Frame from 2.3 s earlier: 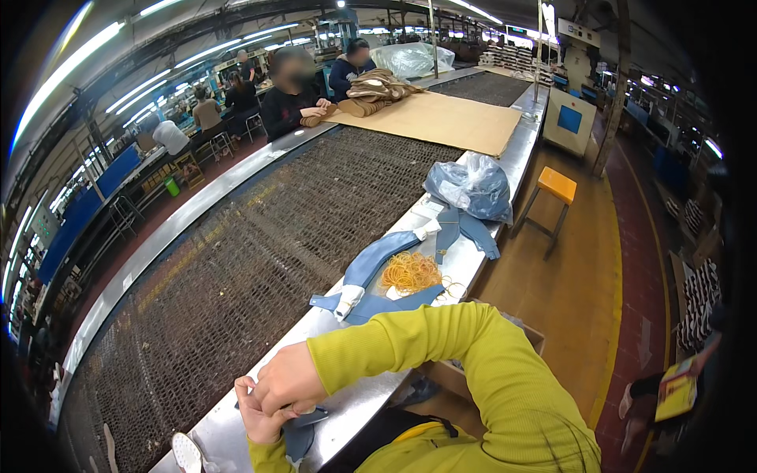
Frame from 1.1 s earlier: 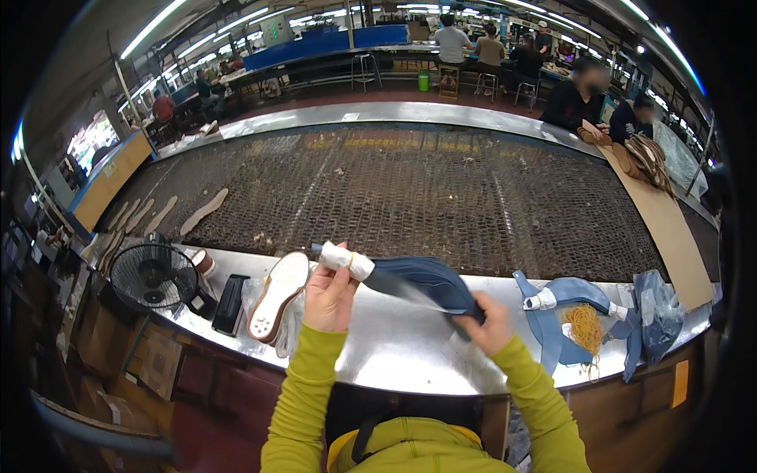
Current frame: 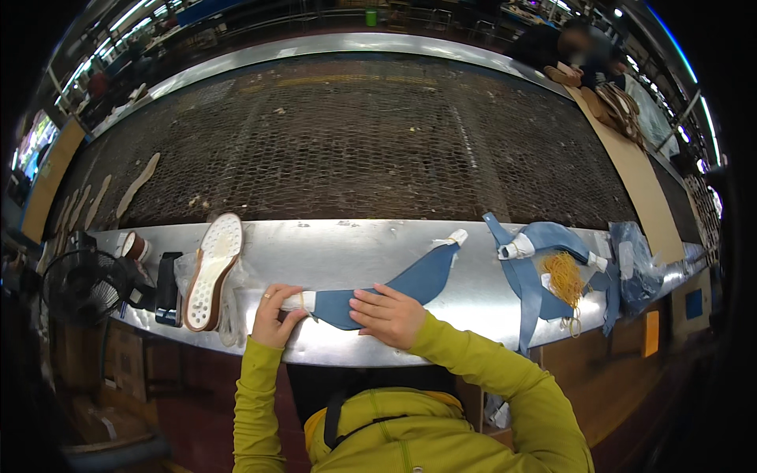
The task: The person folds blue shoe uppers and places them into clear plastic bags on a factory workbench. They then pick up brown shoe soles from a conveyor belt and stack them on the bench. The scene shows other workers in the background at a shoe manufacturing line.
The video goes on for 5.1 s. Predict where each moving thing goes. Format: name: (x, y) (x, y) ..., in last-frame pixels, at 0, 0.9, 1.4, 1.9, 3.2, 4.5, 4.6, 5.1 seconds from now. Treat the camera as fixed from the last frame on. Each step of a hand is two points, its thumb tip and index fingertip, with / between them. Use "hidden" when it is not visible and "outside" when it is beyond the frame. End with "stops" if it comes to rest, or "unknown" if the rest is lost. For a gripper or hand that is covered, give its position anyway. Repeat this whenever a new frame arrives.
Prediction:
bundle of blue shoe uppers: (400, 290) (372, 300) (370, 299) (409, 297) (365, 300) (371, 295) (371, 296) (377, 294)
left hand: (306, 312)/(301, 290) (446, 266)/(441, 244) (437, 257)/(439, 247) (435, 258)/(437, 252) (438, 264)/(442, 249) (445, 261)/(441, 246) (448, 261)/(440, 243) (440, 282)/(434, 254)
right hand: (367, 333)/(353, 312) (461, 247)/(462, 237) (450, 251)/(452, 241) (452, 246)/(451, 241) (449, 249)/(449, 243) (453, 243)/(454, 240) (457, 242)/(454, 236) (451, 252)/(446, 242)

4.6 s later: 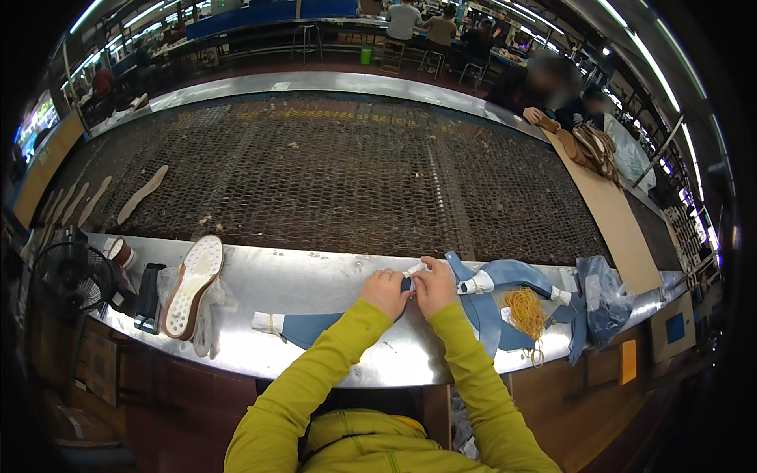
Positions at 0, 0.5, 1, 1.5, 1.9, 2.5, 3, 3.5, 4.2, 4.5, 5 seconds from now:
bundle of blue shoe uppers: (337, 324) (343, 322) (344, 323) (341, 322) (342, 324) (366, 319) (338, 323) (328, 301) (367, 320) (351, 318) (330, 315)
bundle of blue shoe uppers: (513, 272) (513, 272) (513, 272) (513, 272) (513, 272) (513, 272) (513, 272) (513, 272) (530, 275) (523, 273) (501, 275)
left hand: (410, 295)/(404, 278) (402, 314)/(397, 288) (401, 318)/(397, 288) (402, 313)/(406, 283) (399, 312)/(404, 285) (369, 347)/(362, 298) (313, 340)/(324, 312) (286, 301)/(308, 312) (354, 358)/(358, 321) (402, 376)/(413, 336) (452, 261)/(459, 273)
right hand: (420, 277)/(417, 272) (414, 286)/(409, 277) (413, 280)/(406, 274) (421, 281)/(407, 269) (410, 286)/(399, 275) (406, 322)/(392, 282) (385, 340)/(368, 306) (377, 304)/(362, 278) (481, 292)/(469, 267) (473, 292)/(464, 275) (457, 305)/(450, 277)

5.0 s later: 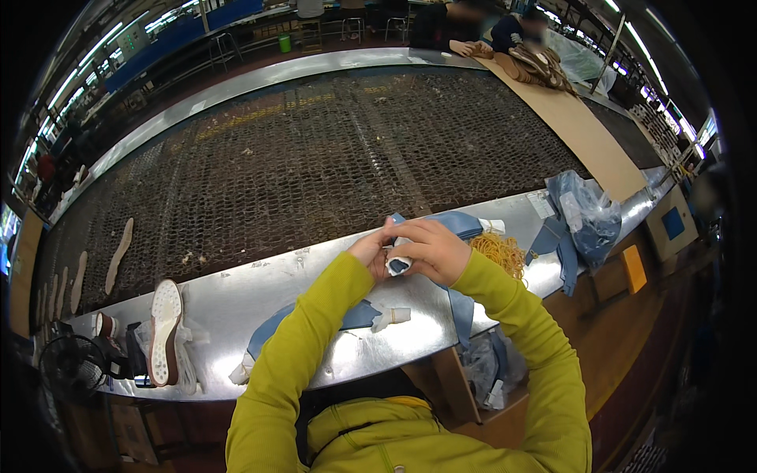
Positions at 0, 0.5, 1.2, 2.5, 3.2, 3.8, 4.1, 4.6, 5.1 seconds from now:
bundle of blue shoe uppers: (282, 324) (282, 324) (317, 331) (314, 322) (314, 322) (314, 322) (314, 322) (319, 327) (310, 321)
bundle of blue shoe uppers: (450, 226) (445, 234) (313, 315) (303, 314) (303, 314) (303, 314) (303, 314) (309, 318) (303, 312)
clear plastic bag: (190, 357) (190, 357) (190, 357) (189, 321) (165, 268) (137, 191) (221, 275) (222, 291) (194, 274)
white and brown shoe sole: (164, 333) (164, 333) (164, 333) (147, 333) (154, 352) stops
white paper wrap: hidden hidden hidden hidden (385, 323) (385, 323) (385, 323) (395, 333) (367, 405)
left hand: (394, 225)/(409, 234) (400, 255)/(420, 234) (268, 351)/(255, 318) (168, 361)/(151, 345) (218, 297)/(206, 275) (166, 263)/(162, 236) (215, 324)/(202, 291) (260, 352)/(233, 329) (184, 316)/(186, 270)
right hand: (412, 271)/(391, 245) (467, 243)/(461, 212) (361, 323)/(353, 287) (228, 286)/(221, 276) (242, 217)/(215, 197) (314, 176)/(279, 163) (328, 290)/(324, 263) (320, 340)/(314, 303) (312, 335)/(288, 300)

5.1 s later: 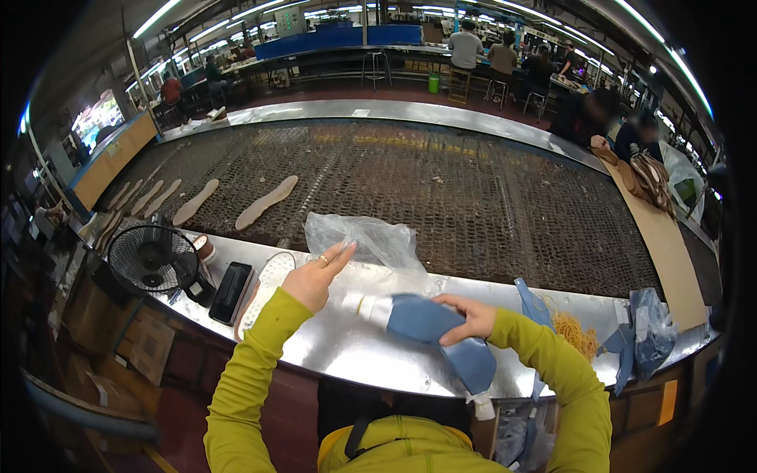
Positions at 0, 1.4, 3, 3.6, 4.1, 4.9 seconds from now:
bundle of blue shoe uppers: (438, 333) (485, 310) (467, 339) (413, 328) (485, 278) (603, 332)
bundle of blue shoe uppers: (442, 323) (501, 306) (480, 324) (421, 321) (506, 258) (625, 324)
clear plastic bag: (367, 252) (443, 224) (469, 246) (425, 289) (515, 246) (584, 238)
white paper wrap: (481, 406) (457, 392) (487, 424) hidden hidden hidden
left hand: (322, 282)/(354, 245) (389, 262)/(408, 214) (381, 300)/(410, 253) (449, 395)/(504, 398) (443, 361)/(385, 312) (460, 256)/(475, 228)
right hand: (442, 344)/(425, 310) (501, 282)/(483, 281) (477, 322)/(461, 300) (421, 350)/(409, 305) (490, 319)/(497, 243) (545, 316)/(551, 258)

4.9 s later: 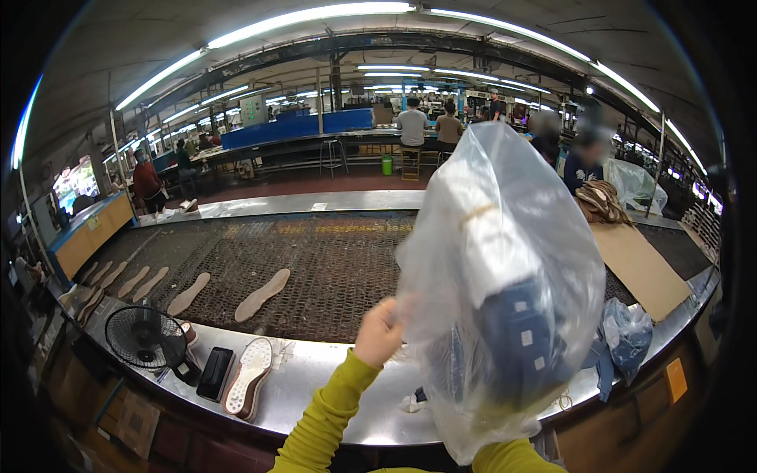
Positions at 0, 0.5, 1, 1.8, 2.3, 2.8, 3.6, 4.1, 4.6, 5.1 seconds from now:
bundle of blue shoe uppers: (509, 349) (416, 367) (424, 377) (425, 362) (418, 368) stops
bundle of blue shoe uppers: (528, 337) (427, 364) (433, 371) (438, 363) (430, 367) (428, 377) stops
clear plastic bag: (497, 284) (414, 364) (427, 373) (419, 358) (420, 363) stops
white paper wrap: hidden (390, 417) (401, 416) (409, 407) (409, 419) (416, 409) (409, 391) (396, 426) (385, 423) (381, 423)
left hand: (404, 323)/(413, 298) (403, 424)/(408, 417) (392, 427)/(388, 406) (363, 412)/(373, 386) (377, 433)/(382, 420) (372, 434)/(366, 432) (378, 415)/(370, 392) (392, 426)/(400, 430) (380, 425)/(387, 430) (375, 425)/(385, 425)
right hand: (467, 351)/(467, 307) (426, 346)/(428, 340) (428, 371)/(448, 360) (455, 315)/(441, 296) (419, 407)/(410, 400) (420, 419)/(408, 412) (422, 403)/(427, 388) (408, 433)/(402, 425) (411, 443)/(399, 432) (402, 449)/(392, 441)

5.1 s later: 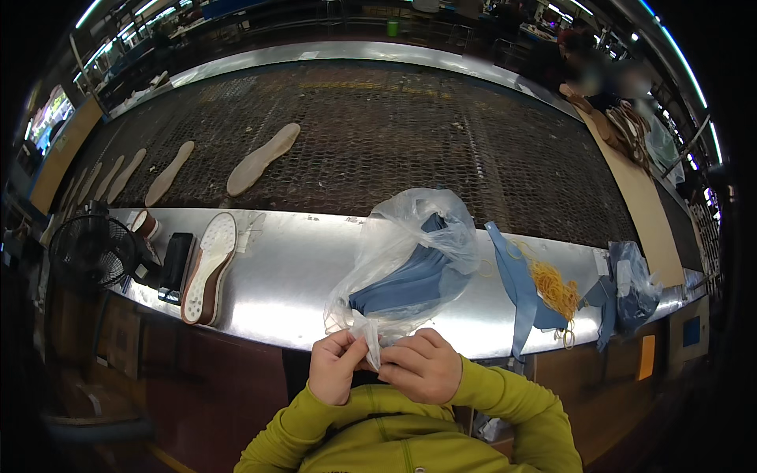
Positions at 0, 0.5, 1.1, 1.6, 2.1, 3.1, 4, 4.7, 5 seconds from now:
white paper wrap: (370, 343) (367, 322) (416, 322) (411, 325) (406, 345) (417, 346) (431, 320) (459, 326) (434, 357)
left hand: (362, 338)/(373, 337) (354, 321)/(360, 313) (402, 320)/(399, 332) (411, 333)/(410, 329) (392, 349)/(395, 339) (396, 363)/(390, 361) (394, 351)/(392, 336) (408, 370)/(409, 363) (384, 303)/(385, 283)
right hand: (394, 376)/(382, 366) (394, 345)/(394, 331) (417, 418)/(426, 402) (459, 337)/(458, 309) (419, 354)/(424, 349) (430, 330)/(422, 322) (447, 315)/(458, 280) (478, 311)/(484, 273) (446, 350)/(434, 346)

